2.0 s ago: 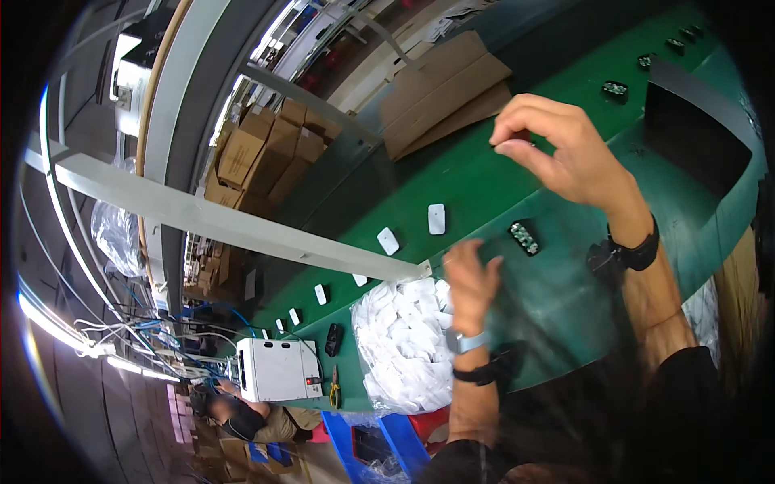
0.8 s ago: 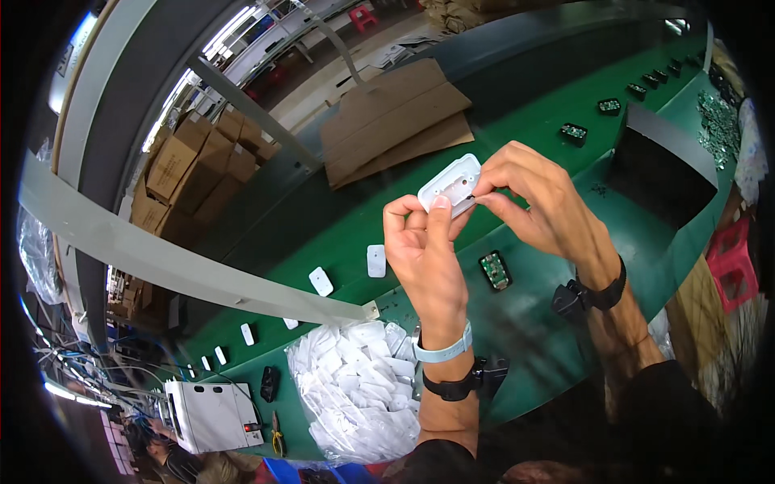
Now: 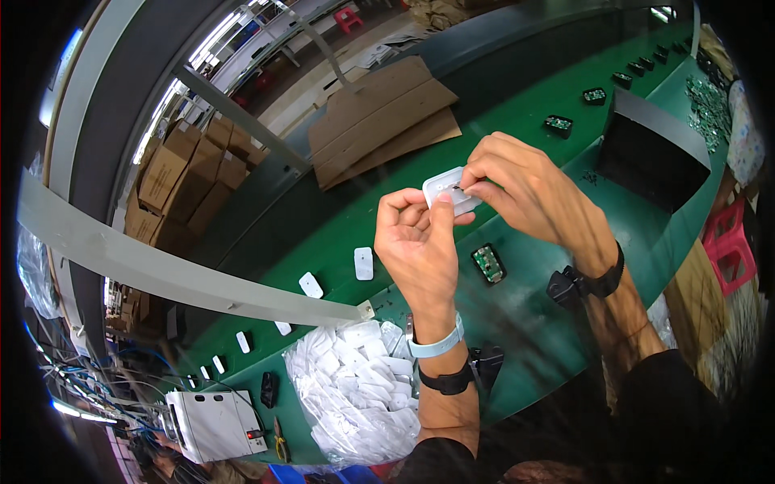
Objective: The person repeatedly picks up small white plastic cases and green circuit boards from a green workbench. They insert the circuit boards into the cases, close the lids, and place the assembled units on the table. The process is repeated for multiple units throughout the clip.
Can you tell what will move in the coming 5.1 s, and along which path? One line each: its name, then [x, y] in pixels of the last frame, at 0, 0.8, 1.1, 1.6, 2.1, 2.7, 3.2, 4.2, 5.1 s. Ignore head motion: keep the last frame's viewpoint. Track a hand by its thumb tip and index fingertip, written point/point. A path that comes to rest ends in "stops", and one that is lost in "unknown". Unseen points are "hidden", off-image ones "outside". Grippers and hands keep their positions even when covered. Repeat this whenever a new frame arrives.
white plastic lid: [448, 194] [454, 194] [457, 192] [456, 194] [445, 185] [456, 190] [395, 196] [429, 178] [462, 168]
black case with circuit board: [488, 264] [488, 264] [488, 264] [488, 264] [488, 264] [488, 264] [488, 264] [494, 165] [477, 168]
small black button: [458, 189] [462, 192] [466, 190] [465, 191] [453, 183] [419, 189] [394, 194] [425, 174] hidden
left hand: [441, 192]/[427, 190] [444, 193]/[429, 173] [445, 193]/[435, 169] [445, 192]/[436, 171] [435, 191]/[413, 173] [446, 194]/[427, 178] [391, 198]/[391, 188] [407, 185]/[425, 162] [464, 186]/[453, 159]
right hand: [476, 192]/[481, 184] [481, 195]/[480, 187] [483, 191]/[485, 183] [482, 194]/[484, 188] [479, 191]/[470, 185] [467, 191]/[467, 172] [467, 244]/[466, 215] [499, 117]/[468, 137] [475, 168]/[476, 147]

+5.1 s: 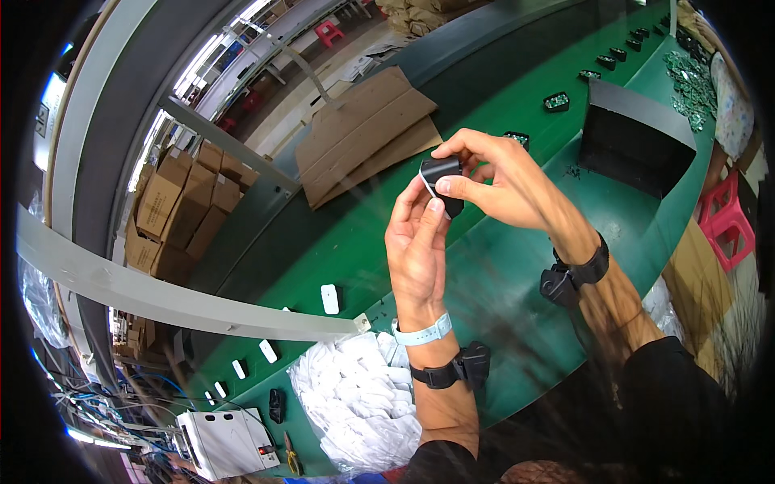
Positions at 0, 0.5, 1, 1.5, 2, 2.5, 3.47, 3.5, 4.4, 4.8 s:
white plastic lid: [427, 184] [422, 184] [427, 186] [364, 252] [367, 251] [374, 267] stops
black case with circuit board: [444, 181] [444, 176] [453, 181] [427, 213] [403, 242] [382, 267] stops
white plastic lid: hidden hidden hidden hidden hidden hidden hidden hidden [413, 378] [450, 277]
left hand: [434, 200]/[423, 174] [442, 198]/[417, 175] [441, 201]/[418, 180] [379, 255]/[362, 257] [378, 251]/[362, 253] [409, 298]/[398, 290] [401, 368]/[384, 353] [402, 366]/[385, 351] [425, 387]/[400, 367] [471, 282]/[441, 258]
right hand: [441, 182]/[442, 160] [436, 190]/[423, 158] [426, 196]/[415, 154] [432, 192]/[427, 151] [460, 163]/[456, 139] [482, 151]/[484, 143] [548, 127]/[551, 128] [550, 134]/[554, 134] [548, 235]/[549, 231] [555, 222]/[558, 221]

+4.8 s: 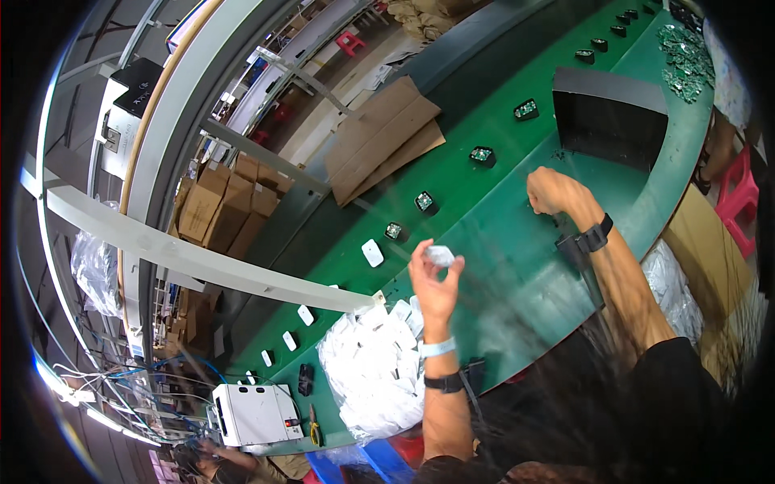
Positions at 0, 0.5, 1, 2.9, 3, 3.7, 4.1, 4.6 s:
white plastic lid: [440, 255] [464, 242] [465, 244] [485, 244] [485, 245] [494, 203] [493, 206] [484, 224]
black case with circuit board: [396, 232] [396, 232] [396, 232] [396, 232] [396, 232] [385, 238] [382, 236] [464, 240]
small black button: hidden [478, 242] hidden [491, 240] [490, 241] [494, 198] [493, 200] [482, 219]
left hand: [458, 259]/[431, 240] [472, 246]/[456, 233] [467, 250]/[465, 238] [486, 247]/[482, 237] [485, 247]/[483, 237] [391, 236]/[370, 241] [389, 233]/[369, 236] [468, 252]/[450, 234]
right hand: [540, 207]/[542, 205] [485, 238]/[481, 235] [488, 239]/[481, 235] [498, 240]/[485, 222] [497, 243]/[485, 224] [498, 207]/[479, 187] [498, 203]/[474, 191] [487, 226]/[472, 211]

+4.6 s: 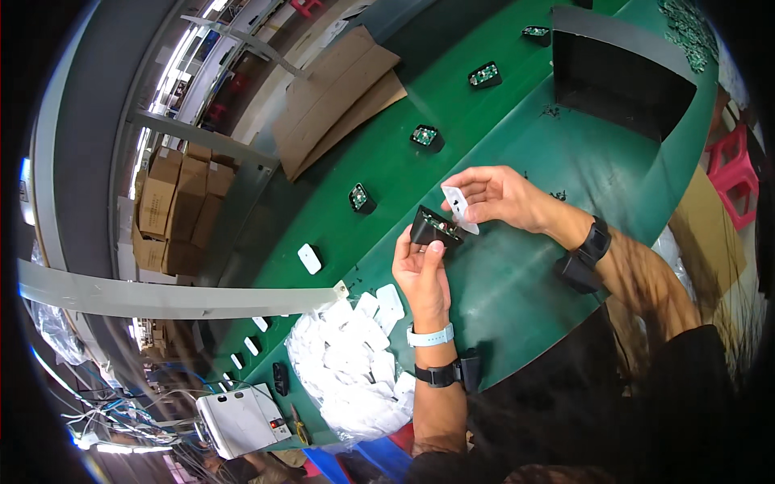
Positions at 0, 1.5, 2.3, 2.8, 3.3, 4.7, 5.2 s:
white plastic lid: [460, 208] [454, 219] [425, 207] [374, 191] stops
black case with circuit board: [435, 230] [443, 227] [407, 206] [385, 194] stops
left hand: [440, 242]/[418, 219] [457, 245]/[433, 221] [421, 210]/[405, 193] [363, 195]/[350, 196] [387, 324]/[369, 318] [448, 221]/[456, 213] [453, 221]/[463, 225]
right hand: [464, 214]/[444, 192] [468, 247]/[450, 213] [465, 210]/[458, 173] [528, 160]/[529, 159] [530, 169]/[534, 166] [482, 223]/[479, 218] [490, 236]/[487, 232]

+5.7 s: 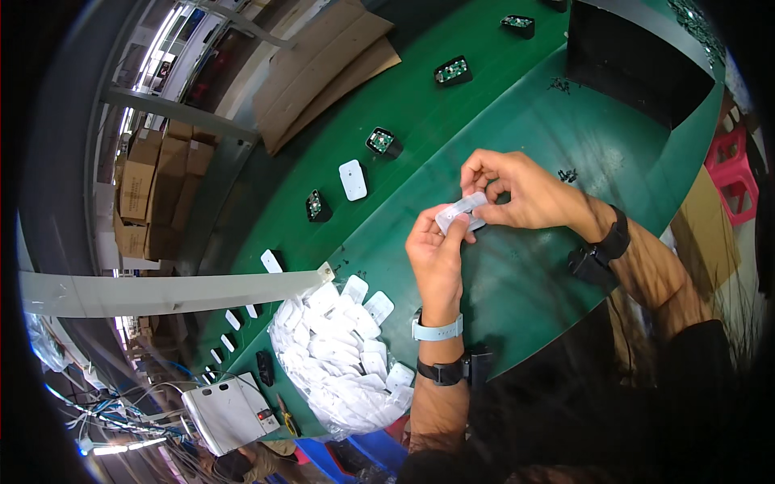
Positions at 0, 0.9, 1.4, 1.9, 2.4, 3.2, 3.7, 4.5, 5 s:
white plastic lid: [461, 214] [479, 165] [498, 165] [463, 179] [466, 179] [465, 183] [467, 185] [464, 185] [465, 194]
black case with circuit board: [317, 206] [298, 214] [466, 206] [448, 193] [458, 184] [459, 188] [461, 190] [457, 190] [461, 175]
small black button: hidden [459, 160] [475, 160] [462, 182] hidden hidden hidden hidden hidden
left hand: [460, 215]/[457, 207] [301, 216]/[284, 219] [455, 222]/[421, 189] [461, 211]/[433, 185] [469, 210]/[448, 182] [458, 209]/[429, 181] [461, 213]/[431, 185] [459, 216]/[425, 186] [448, 202]/[427, 177]
right hand: [482, 211]/[470, 188] [468, 168]/[432, 135] [492, 160]/[460, 146] [471, 204]/[452, 171] [476, 207]/[459, 179] [478, 204]/[458, 180] [482, 205]/[460, 182] [482, 210]/[461, 186] [476, 203]/[466, 161]

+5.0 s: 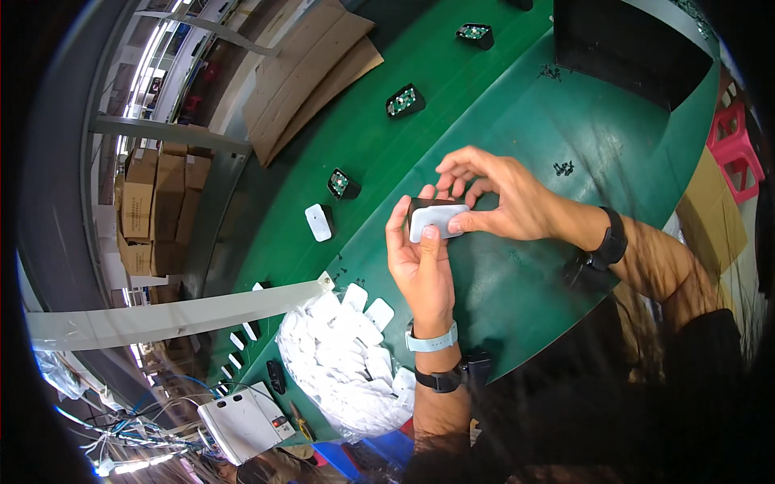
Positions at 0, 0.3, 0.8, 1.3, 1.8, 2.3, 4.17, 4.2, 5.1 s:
white plastic lid: [438, 221] [442, 211] [453, 211] [383, 156] [369, 160] stops
black case with circuit board: [430, 206] [415, 194] [398, 181] [386, 171] [381, 171] [381, 171] hidden hidden hidden
black case with circuit board: [343, 184] [343, 184] [343, 184] [343, 184] [329, 202] [453, 216] hidden hidden hidden
left hand: [428, 222]/[407, 196] [427, 223]/[412, 198] [436, 217]/[419, 193] [363, 158]/[351, 165] [333, 203]/[319, 209] [436, 266]/[412, 248] [463, 216]/[452, 199] [464, 217]/[453, 199] [463, 209]/[449, 193]
right hand: [455, 223]/[443, 180] [454, 219]/[435, 183] [458, 216]/[435, 182] [469, 146]/[468, 142] [510, 78]/[509, 85] [565, 161]/[566, 153] [485, 191]/[489, 183] stops

